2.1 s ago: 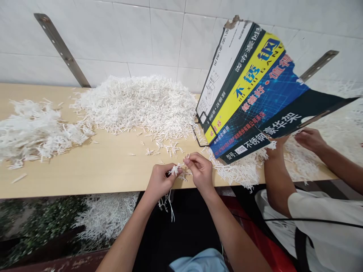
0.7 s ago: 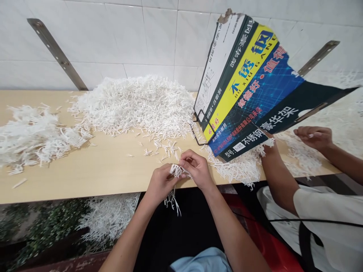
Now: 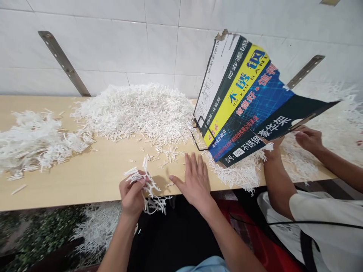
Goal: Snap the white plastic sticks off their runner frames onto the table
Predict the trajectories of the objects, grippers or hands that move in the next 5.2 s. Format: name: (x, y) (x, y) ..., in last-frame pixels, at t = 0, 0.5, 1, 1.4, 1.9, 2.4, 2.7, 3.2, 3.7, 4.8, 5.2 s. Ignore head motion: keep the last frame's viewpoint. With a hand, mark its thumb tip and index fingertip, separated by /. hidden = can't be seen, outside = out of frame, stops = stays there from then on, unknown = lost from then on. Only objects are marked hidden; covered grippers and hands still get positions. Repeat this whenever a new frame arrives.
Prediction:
white plastic runner frame with sticks: (147, 188) (136, 184) (147, 176) (150, 177) (153, 174) (154, 169) (156, 171) (159, 174) (156, 174) (155, 172) (150, 174)
left hand: (145, 177)/(147, 178) (133, 173)/(135, 175) (148, 167)/(146, 174) (156, 160)/(151, 170) (159, 158)/(158, 165) (161, 157)/(158, 168) (161, 158)/(160, 167) (162, 160)/(160, 170) (161, 161)/(159, 172) (160, 155)/(160, 162) (155, 152)/(157, 159)
right hand: (170, 173)/(184, 151) (141, 174)/(129, 156) (152, 136)/(145, 129) (154, 155)/(155, 155) (158, 150)/(163, 152) (162, 145)/(161, 148) (160, 148)/(163, 152) (160, 145)/(160, 149) (168, 139)/(167, 144) (160, 147)/(161, 149) (167, 137)/(159, 136)

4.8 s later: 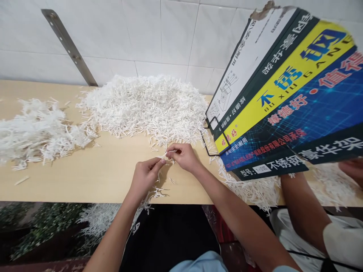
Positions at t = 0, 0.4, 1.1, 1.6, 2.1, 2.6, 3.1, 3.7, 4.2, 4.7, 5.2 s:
white plastic runner frame with sticks: (158, 178) (152, 180) (87, 222) hidden hidden hidden hidden hidden hidden hidden hidden
white plastic runner frame with sticks: hidden hidden hidden hidden hidden hidden (79, 153) (84, 148) (74, 128) (76, 130) (153, 156)
left hand: (165, 160)/(165, 167) (160, 156)/(161, 162) (87, 229)/(94, 222) (77, 216)/(73, 237) (57, 130)/(53, 135) (97, 149)/(93, 148) (76, 152)/(66, 136) (71, 148)/(58, 124) (51, 141)/(45, 132) (38, 139)/(12, 107) (69, 147)/(94, 130)
right hand: (166, 150)/(167, 152) (174, 140)/(166, 138) (164, 175)/(157, 183) (171, 152)/(167, 155) (171, 149)/(169, 155) (132, 155)/(129, 158) (95, 141)/(99, 148) (110, 129)/(114, 138) (101, 103)/(116, 114) (118, 92)/(137, 117) (218, 131)/(211, 138)

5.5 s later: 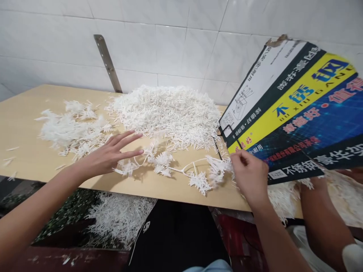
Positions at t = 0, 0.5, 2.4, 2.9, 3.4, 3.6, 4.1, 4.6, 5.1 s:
white plastic runner frame with sticks: (180, 167) (172, 165) (198, 172) (201, 197) (195, 209) (184, 212) (185, 199) (184, 191) (184, 191)
left hand: (118, 156)/(141, 153) (154, 151)/(156, 139) unknown
right hand: (233, 154)/(233, 162) (174, 167)/(173, 166) (198, 174)/(195, 180) (206, 207)/(202, 214) (207, 213)/(198, 223) (188, 199)/(183, 211) (189, 163)/(190, 162) (186, 156)/(183, 149) (192, 149)/(190, 150)

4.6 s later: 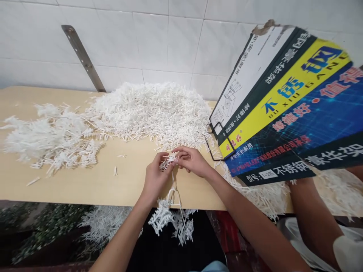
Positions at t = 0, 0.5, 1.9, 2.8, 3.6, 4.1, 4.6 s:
left hand: (174, 161)/(171, 156) (174, 163)/(175, 170) (173, 159)/(176, 163) (173, 162)/(176, 165) (175, 164)/(178, 168) (176, 162)/(179, 165) (178, 164)/(180, 171)
right hand: (174, 160)/(172, 152) (180, 151)/(179, 152) (177, 155)/(173, 151) (176, 151)/(179, 159) (181, 151)/(181, 154) (175, 158)/(172, 157) (177, 152)/(183, 162)

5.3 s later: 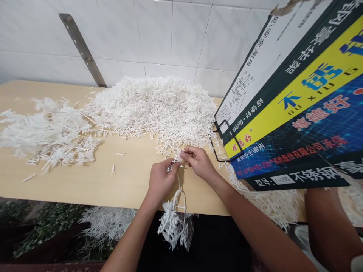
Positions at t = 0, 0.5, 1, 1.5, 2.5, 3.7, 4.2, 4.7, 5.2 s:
white plastic runner frame with sticks: (176, 202) (179, 203) (178, 203) (178, 201) (179, 204) (182, 206) (177, 208) (179, 206) (179, 209)
left hand: (178, 162)/(176, 173) (177, 164)/(177, 173) (177, 163)/(182, 170) (176, 162)/(179, 170) (178, 167)/(175, 177) (177, 168)/(172, 177) (169, 166)/(165, 178) (176, 166)/(177, 170) (173, 166)/(174, 170)
right hand: (178, 153)/(183, 159) (182, 156)/(175, 148) (181, 151)/(183, 158) (181, 157)/(175, 149) (189, 155)/(188, 157) (185, 161)/(172, 153) (189, 173)/(179, 176) (180, 167)/(170, 164) (182, 198)/(170, 187)

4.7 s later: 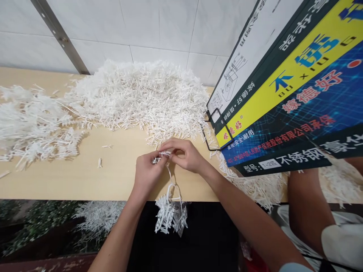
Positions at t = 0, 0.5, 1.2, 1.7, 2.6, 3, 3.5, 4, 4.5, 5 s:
white plastic runner frame with sticks: (170, 195) (169, 199) (171, 204) (160, 203) (160, 205) (154, 204) (152, 198) (153, 203) (150, 201) (150, 201)
left hand: (166, 156)/(168, 160) (163, 156)/(165, 161) (167, 168)/(166, 176) (156, 175)/(151, 185) (154, 176)/(150, 186) (153, 164)/(148, 176) (153, 165)/(149, 177) (154, 171)/(148, 183) (153, 165)/(146, 177) (152, 164)/(145, 177)
right hand: (170, 157)/(159, 154) (171, 187)/(158, 177) (210, 206)/(213, 191) (232, 194)/(277, 183) (252, 203)/(268, 189) (147, 178)/(145, 160) (150, 155)/(153, 161) (158, 145)/(160, 155) (151, 160)/(152, 164) (151, 156)/(149, 152)

